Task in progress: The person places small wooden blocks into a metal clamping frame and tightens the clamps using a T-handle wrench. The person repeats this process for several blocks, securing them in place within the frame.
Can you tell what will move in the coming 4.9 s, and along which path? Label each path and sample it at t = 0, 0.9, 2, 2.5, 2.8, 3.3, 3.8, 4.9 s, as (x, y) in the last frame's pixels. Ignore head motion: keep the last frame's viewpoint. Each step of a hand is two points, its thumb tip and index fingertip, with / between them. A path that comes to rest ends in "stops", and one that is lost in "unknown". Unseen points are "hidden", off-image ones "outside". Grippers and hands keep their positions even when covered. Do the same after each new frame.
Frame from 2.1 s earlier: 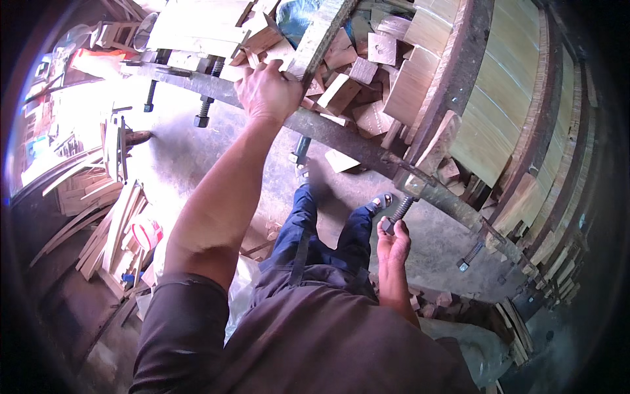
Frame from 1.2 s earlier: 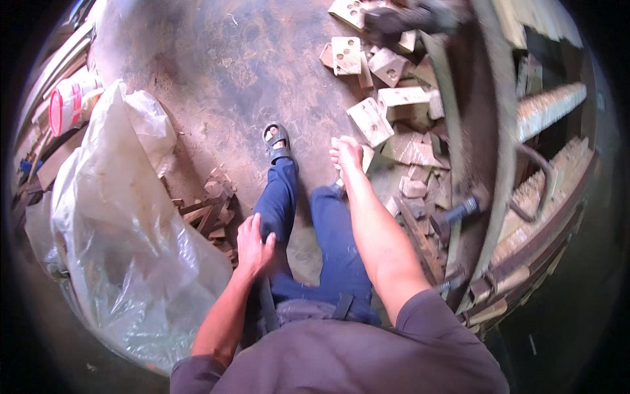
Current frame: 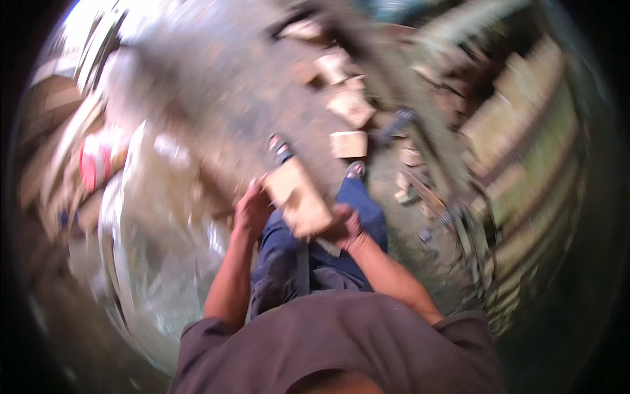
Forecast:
wooden block with drilled holes: (298, 198) (530, 302) (521, 285) (521, 315) (516, 305) (507, 296) (503, 288) (500, 284)
left hand: (261, 186)/(277, 178) (524, 290)/(543, 278) (515, 282)/(530, 267) (517, 308)/(530, 302) (512, 298)/(524, 294) (500, 290)/(514, 286) (496, 284)/(508, 278) (495, 281)/(506, 274)
right hand: (338, 207)/(310, 204) (421, 295)/(421, 289) (425, 279)/(427, 274) (455, 291)/(456, 287) (461, 295)/(460, 290) (461, 295)/(459, 290) (455, 292)/(457, 287) (457, 291)/(459, 288)

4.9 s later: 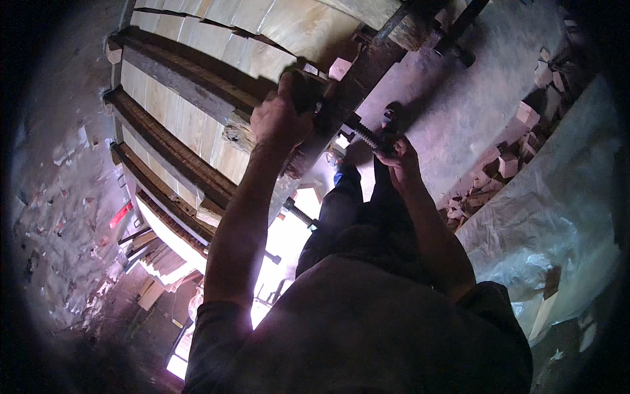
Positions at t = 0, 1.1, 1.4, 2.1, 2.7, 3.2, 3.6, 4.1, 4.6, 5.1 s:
wooden block with drilled holes: (308, 89) (306, 92) (305, 92) (304, 90) (306, 87) (300, 116) hidden hidden hidden hidden
threaded steel clamp bolt: (369, 138) (368, 138) (363, 134) (376, 127) (358, 130) (365, 139) (357, 148) stops
left hand: (309, 110)/(290, 76) (307, 111)/(287, 90) (307, 109)/(289, 92) (311, 111)/(296, 99) (308, 107)/(286, 100) (313, 172)/(303, 158) (323, 269)/(316, 263) (332, 262)/(327, 256) (314, 223)/(317, 219) (320, 214)/(325, 203)
right hand: (382, 151)/(385, 134) (385, 130)/(377, 138) (374, 146)/(375, 130) (375, 153)/(372, 142) (368, 156)/(367, 144) (365, 138)/(382, 121) (348, 223)/(348, 218) (324, 203)/(323, 202) (332, 210)/(331, 206) (370, 175)/(371, 176)

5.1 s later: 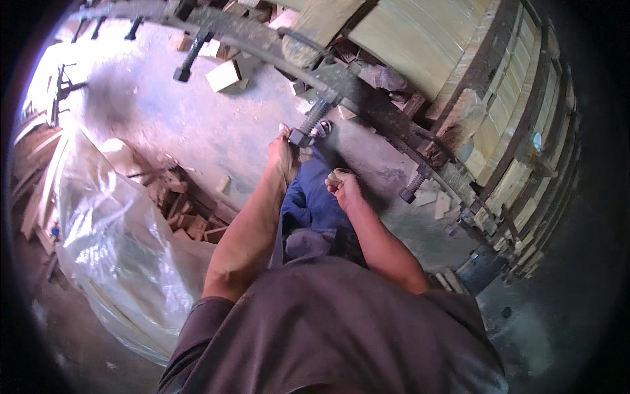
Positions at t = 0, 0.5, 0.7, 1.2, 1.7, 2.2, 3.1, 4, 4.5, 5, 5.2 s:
wooden block with drilled holes: hidden (342, 113) (345, 111) (349, 112) (292, 199) (370, 138) (390, 64) (375, 71) (372, 70) (367, 66) (366, 67)
threaded steel clamp bolt: (309, 123) (310, 124) (310, 124) (310, 124) (310, 124) (309, 124) (307, 123) (310, 120) (310, 120) (316, 117) (320, 116)
left hand: (284, 127)/(303, 131) (303, 228)/(290, 223) (303, 230)/(290, 226) (298, 230)/(287, 225) (297, 225)/(273, 205) (330, 147)/(374, 98) (368, 58)/(408, 42) (346, 64)/(397, 59) (345, 65)/(392, 56) (342, 61)/(390, 53) (339, 64)/(385, 56)
right hand: (336, 170)/(335, 171) (343, 141)/(353, 141) (348, 121)/(367, 108) (352, 114)/(367, 104) (327, 196)/(310, 187) (394, 174)/(402, 111) (313, 140)/(301, 136) (316, 145)/(298, 126) (312, 139)/(296, 127) (294, 118)/(319, 121) (295, 124)/(311, 123)

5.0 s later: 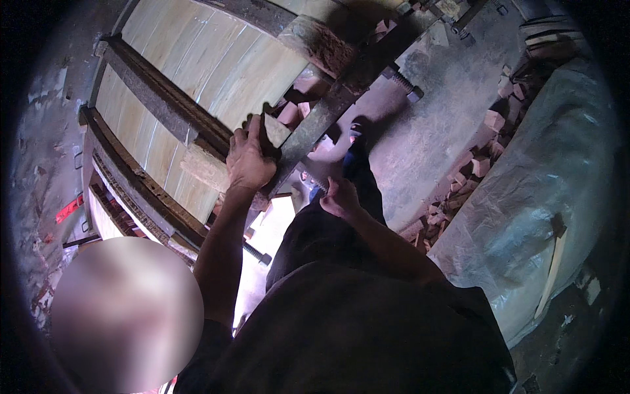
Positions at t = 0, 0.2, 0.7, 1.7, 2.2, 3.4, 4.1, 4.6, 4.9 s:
threaded steel clamp bolt: (317, 178) (315, 177) (319, 180) (322, 169) (324, 163) (324, 163) hidden hidden hidden
left hand: (267, 158)/(256, 116) (269, 160)/(260, 119) (276, 151)/(262, 128) (318, 299)/(310, 295) (365, 285)/(362, 282) (267, 256)/(274, 251) (267, 256)/(279, 243) (281, 251)/(284, 246) (273, 257)/(278, 245)
right hand: (318, 188)/(324, 169) (323, 191)/(325, 176) (329, 197)/(330, 189) (342, 166)/(341, 157) (330, 211)/(327, 199) (236, 206)/(235, 202) (234, 204)/(234, 200) (238, 201)/(238, 196) (238, 199)/(238, 195)

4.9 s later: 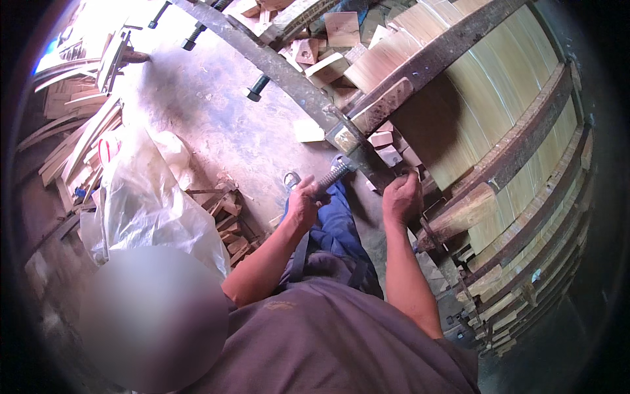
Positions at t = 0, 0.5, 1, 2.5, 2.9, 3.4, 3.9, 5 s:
wide wooden block with a hole: hidden hidden (256, 60) (311, 51) (295, 58) (225, 97) (152, 107) (406, 158)
threaded steel clamp bolt: (330, 178) (331, 177) (320, 177) (320, 177) (320, 177) (320, 177) (320, 177) (319, 161)
left hand: (304, 177)/(316, 179) (313, 176)/(325, 185) (311, 173)/(315, 169) (221, 166)/(216, 161) (223, 167)/(218, 162) (233, 168)/(226, 164) (179, 153)/(175, 116) (377, 144)/(411, 136)
right hand: (406, 177)/(407, 173) (411, 175)/(412, 175) (410, 187)/(420, 174) (314, 49)/(312, 34) (303, 56)/(299, 46) (249, 103)/(255, 90) (228, 144)/(238, 122) (312, 195)/(319, 187)

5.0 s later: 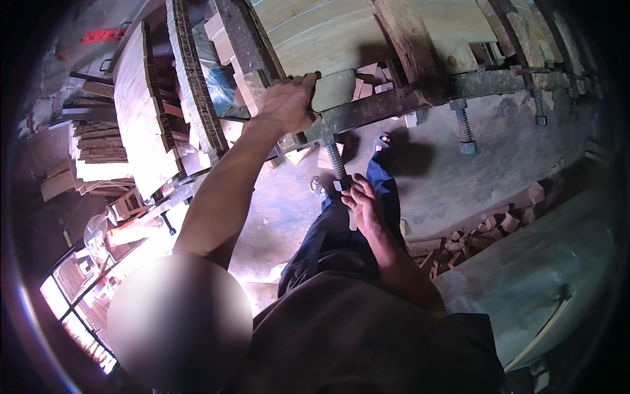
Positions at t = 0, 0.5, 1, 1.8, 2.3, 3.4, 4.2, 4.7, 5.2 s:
wide wooden block with a hole: (332, 90) (331, 91) (333, 90) (330, 93) (328, 93) (331, 81) (330, 90) (315, 92) (323, 84)
left hand: (310, 113)/(312, 78) (309, 112)/(318, 73) (309, 113)/(317, 74) (302, 113)/(312, 82) (299, 111)/(311, 76) (312, 107)/(312, 78) (303, 111)/(311, 80) (309, 138)/(309, 106) (317, 126)/(313, 96)
right hand: (353, 190)/(354, 178) (348, 179)/(344, 176) (353, 177)/(342, 176) (333, 186)/(342, 175) (332, 187)/(337, 179) (333, 189)/(336, 178) (334, 178)/(337, 170) (339, 188)/(345, 176) (455, 256)/(456, 254)

